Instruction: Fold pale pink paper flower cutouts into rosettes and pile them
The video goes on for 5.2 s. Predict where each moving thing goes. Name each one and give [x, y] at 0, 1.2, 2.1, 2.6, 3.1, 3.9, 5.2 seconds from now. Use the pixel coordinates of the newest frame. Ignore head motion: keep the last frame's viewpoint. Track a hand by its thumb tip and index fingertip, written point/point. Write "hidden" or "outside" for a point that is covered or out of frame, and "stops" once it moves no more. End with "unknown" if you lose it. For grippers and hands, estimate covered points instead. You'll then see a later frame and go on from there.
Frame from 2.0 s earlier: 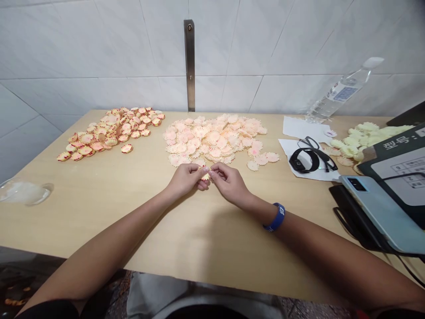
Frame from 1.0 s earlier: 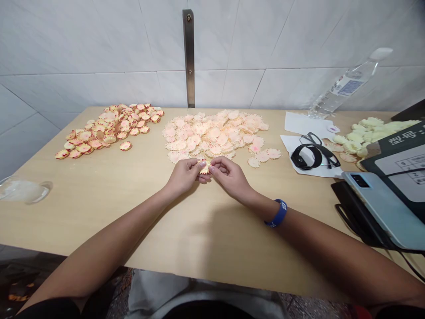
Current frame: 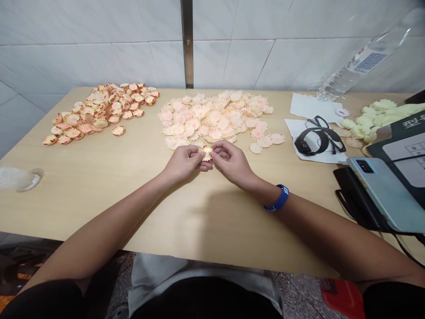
right hand: [208, 153]/[211, 151] [208, 151]/[212, 157] [208, 158]/[210, 153] [208, 158]/[211, 152] [206, 156]/[212, 154] [209, 150]/[212, 152] [210, 161]/[202, 166]

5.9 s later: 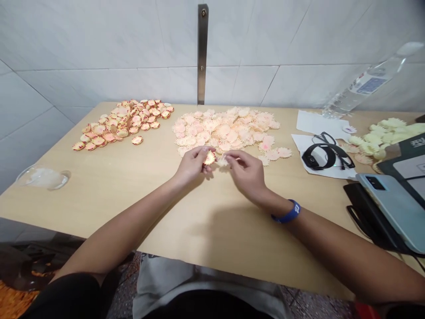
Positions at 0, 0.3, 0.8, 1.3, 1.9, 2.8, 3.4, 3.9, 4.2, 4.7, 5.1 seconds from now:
red-edged yellow paper flower stack: [209, 158] [208, 158] [208, 159] [196, 149] [176, 136] [175, 135] [26, 84] outside outside [13, 301] [45, 277]
pale cream paper flower cutout: [222, 161] [226, 155] [222, 162] [195, 163] stops
left hand: [208, 146]/[214, 150] [213, 156]/[212, 156] [212, 152]/[211, 155] [205, 146]/[204, 150] [184, 130]/[185, 137] [182, 129]/[183, 139] [26, 63]/[63, 78] outside outside [13, 293]/[37, 276] [49, 269]/[68, 258]
right hand: [229, 159]/[224, 158] [232, 155]/[230, 150] [229, 158]/[225, 158] [250, 145]/[248, 126] [209, 184]/[197, 175] [208, 171]/[196, 162] [154, 192]/[165, 172] [175, 236]/[184, 199] [107, 190]/[132, 163] [187, 175]/[182, 163] [175, 171]/[184, 156]

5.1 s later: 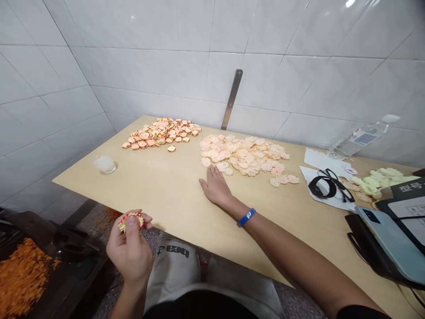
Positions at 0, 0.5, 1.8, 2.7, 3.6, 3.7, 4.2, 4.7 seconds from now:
red-edged yellow paper flower stack: [131, 220] [143, 212] [241, 168] [245, 165] [246, 169] [250, 172] [245, 178] [252, 175]
pale pink paper flower cutout: hidden [192, 156] [204, 152] stops
left hand: [136, 214]/[140, 213] [151, 204]/[152, 205] [248, 163]/[242, 170] [251, 161]/[251, 165] [242, 173]/[248, 169] [242, 171]/[248, 171] [248, 182]/[247, 169] [253, 177]/[260, 168]
right hand: [201, 176]/[208, 166] [194, 164]/[188, 158] [251, 170]/[244, 166] [255, 164]/[245, 172] [254, 167]/[244, 171] [254, 167]/[241, 171] [249, 169]/[241, 179] [253, 173]/[244, 175]

